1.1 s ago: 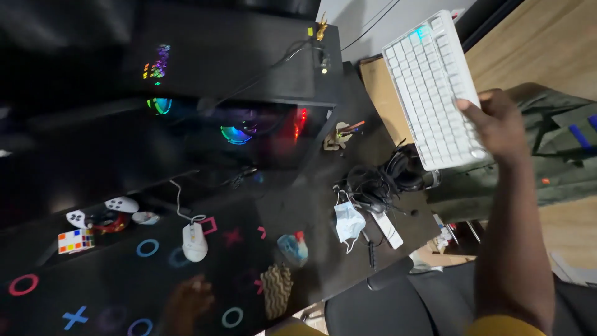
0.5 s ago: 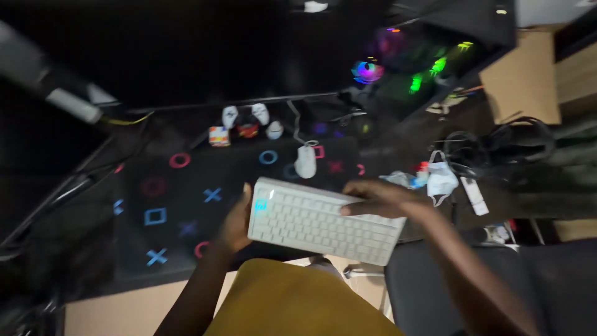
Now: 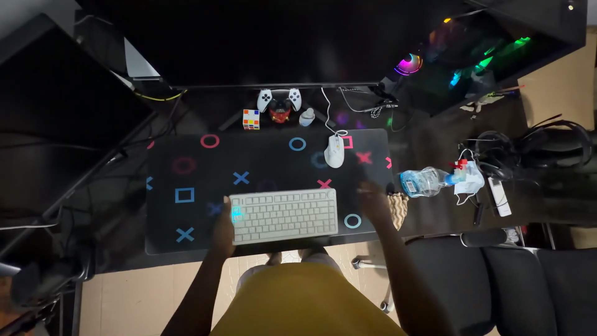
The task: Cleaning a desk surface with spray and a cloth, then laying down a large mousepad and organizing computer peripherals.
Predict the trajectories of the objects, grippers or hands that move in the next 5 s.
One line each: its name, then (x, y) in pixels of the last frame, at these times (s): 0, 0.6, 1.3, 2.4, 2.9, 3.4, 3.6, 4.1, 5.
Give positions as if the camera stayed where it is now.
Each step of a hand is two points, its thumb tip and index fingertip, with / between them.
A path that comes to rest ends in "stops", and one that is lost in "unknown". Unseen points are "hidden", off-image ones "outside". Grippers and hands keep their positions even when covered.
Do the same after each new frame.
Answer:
white backlit keyboard: (284, 216) (312, 209) (332, 213) (326, 196) (324, 195) (314, 208) (309, 204) (307, 215) (298, 200)
brown striped cloth: (397, 210) (370, 185) (327, 200) (341, 211) (343, 216) (371, 178) (374, 194) (356, 187) (353, 207)
left hand: (236, 187)/(247, 201) (271, 196)/(277, 189) (289, 194)/(297, 208) (280, 182)/(290, 185) (271, 184)/(282, 184) (261, 185)/(275, 192) (255, 182)/(266, 194) (260, 199)/(268, 194) (244, 188)/(259, 200)
right hand: (358, 192)/(359, 184) (364, 189)/(374, 176) (335, 200)/(323, 193) (338, 214)/(329, 214) (348, 207)/(336, 227) (376, 184)/(372, 177) (374, 205)/(368, 193) (352, 191)/(348, 184) (353, 202)/(351, 200)

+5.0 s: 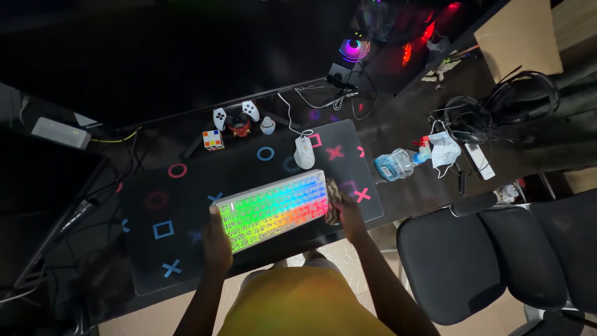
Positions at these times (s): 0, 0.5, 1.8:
white backlit keyboard: (273, 211) (289, 199) (291, 203)
brown striped cloth: (333, 204) (278, 243) (293, 260)
left hand: (215, 212)/(235, 220) (238, 201)/(264, 209) (228, 197)/(273, 193)
right hand: (334, 199)/(332, 197) (279, 235)/(286, 236) (293, 259)/(292, 249)

